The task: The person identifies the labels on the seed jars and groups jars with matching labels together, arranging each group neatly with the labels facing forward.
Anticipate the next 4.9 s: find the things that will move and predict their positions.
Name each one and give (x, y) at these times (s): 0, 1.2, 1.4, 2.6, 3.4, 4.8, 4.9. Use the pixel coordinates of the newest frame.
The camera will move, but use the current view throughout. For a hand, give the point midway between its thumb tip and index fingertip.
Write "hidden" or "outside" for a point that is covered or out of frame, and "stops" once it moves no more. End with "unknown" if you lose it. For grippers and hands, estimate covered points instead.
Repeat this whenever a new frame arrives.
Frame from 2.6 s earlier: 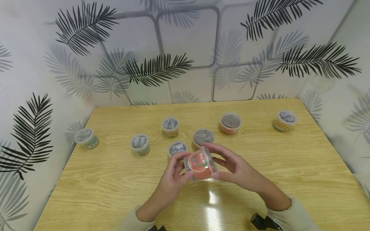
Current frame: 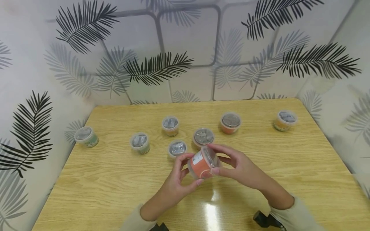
red-labeled seed jar: (203, 164) (254, 131) (253, 128) (235, 123) stops
yellow-labeled seed jar: (177, 151) (179, 150) (179, 150) (180, 150) (180, 149) (186, 154) (186, 155)
left hand: (197, 163) (185, 143) (185, 143) (186, 143) (186, 143) (182, 145) (183, 146)
right hand: (210, 153) (249, 126) (247, 123) (230, 120) (228, 120) (200, 148) (199, 149)

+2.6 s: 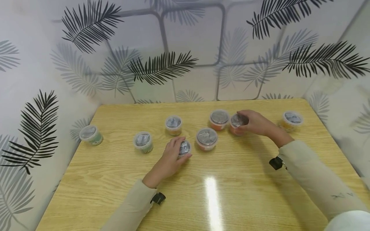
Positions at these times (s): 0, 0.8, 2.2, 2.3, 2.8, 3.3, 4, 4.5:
yellow-labeled seed jar: (183, 150) (183, 149) (189, 155) (189, 156) (192, 154) (195, 153) (194, 156) (195, 156)
right hand: (234, 120) (232, 120) (203, 149) (202, 149) (204, 148) stops

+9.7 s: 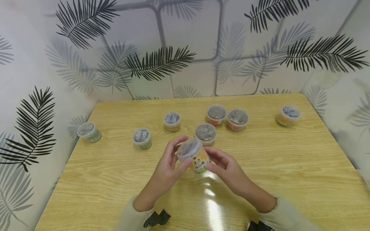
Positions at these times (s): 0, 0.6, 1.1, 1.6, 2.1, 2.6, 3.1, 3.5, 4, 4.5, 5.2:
yellow-labeled seed jar: (194, 155) (193, 151) (194, 155) (199, 159) (201, 160) (211, 158) (250, 134) (292, 120) (315, 114) (309, 114) (305, 116)
red-labeled seed jar: (205, 134) (205, 134) (205, 134) (205, 134) (205, 134) (205, 134) (205, 134) (207, 135) (207, 136) (208, 140) (208, 141)
left hand: (189, 146) (189, 146) (192, 149) (196, 153) (200, 156) (203, 156) (203, 137) (208, 131) (208, 134) (209, 137) (209, 138)
right hand: (204, 153) (202, 153) (210, 142) (196, 152) (198, 152) (207, 150) (243, 128) (280, 115) (303, 109) (297, 110) (294, 111)

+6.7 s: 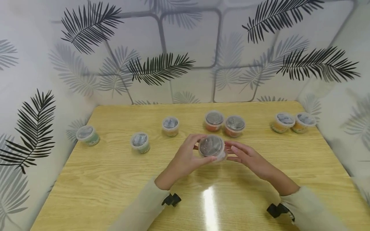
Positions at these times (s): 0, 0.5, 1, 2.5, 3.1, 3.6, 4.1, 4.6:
red-labeled seed jar: (213, 148) (212, 149) (212, 153) (207, 160) (207, 161) (207, 160) (205, 160) (203, 162)
left hand: (211, 145) (207, 145) (206, 148) (203, 151) (203, 150) (203, 150) (202, 151) (204, 156)
right hand: (226, 143) (219, 144) (220, 147) (217, 154) (217, 155) (216, 156) (215, 158) (218, 151)

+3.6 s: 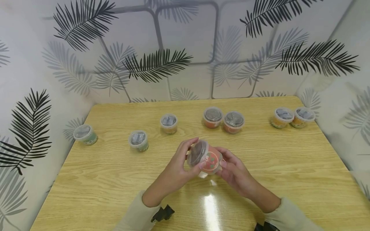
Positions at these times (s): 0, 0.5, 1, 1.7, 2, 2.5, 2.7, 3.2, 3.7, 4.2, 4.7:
red-labeled seed jar: (205, 158) (204, 158) (201, 160) (204, 162) (205, 162) (204, 160) (203, 155) (200, 128) (198, 112) (194, 112) (194, 117)
left hand: (202, 148) (200, 149) (202, 154) (203, 157) (204, 158) (202, 156) (198, 153) (167, 136) (144, 132) stops
right hand: (215, 153) (214, 156) (217, 148) (202, 155) (201, 155) (200, 153) (200, 147) (198, 122) (195, 107) (192, 108) (192, 113)

